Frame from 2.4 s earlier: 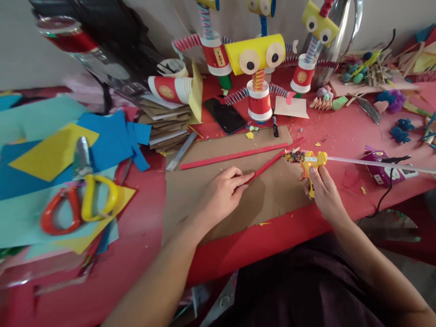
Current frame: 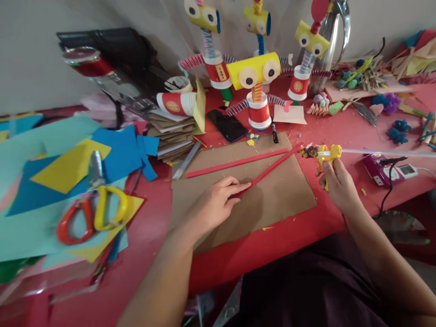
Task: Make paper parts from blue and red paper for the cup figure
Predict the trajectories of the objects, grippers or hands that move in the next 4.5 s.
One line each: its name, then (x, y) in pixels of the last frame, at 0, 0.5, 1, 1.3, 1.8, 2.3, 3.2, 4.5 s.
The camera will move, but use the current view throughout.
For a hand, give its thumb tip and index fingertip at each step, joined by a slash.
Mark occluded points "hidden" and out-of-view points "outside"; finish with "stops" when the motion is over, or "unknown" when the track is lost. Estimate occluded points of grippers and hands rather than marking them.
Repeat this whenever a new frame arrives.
yellow hot glue gun: (325, 154) (281, 179) (280, 181) (300, 167) (331, 147) (327, 145) stops
left hand: (235, 195)/(252, 184) (237, 196)/(251, 184) (236, 196)/(251, 184) (237, 195)/(251, 183) (226, 189)/(244, 182) (224, 191)/(244, 186) (245, 184)/(251, 184) (255, 172)/(261, 176)
right hand: (322, 162)/(324, 174) (285, 191)/(288, 199) (288, 190)/(290, 192) (299, 179)/(305, 185) (330, 147)/(330, 159) (316, 161)/(309, 156) (286, 170)/(278, 170) (271, 170)/(266, 173)

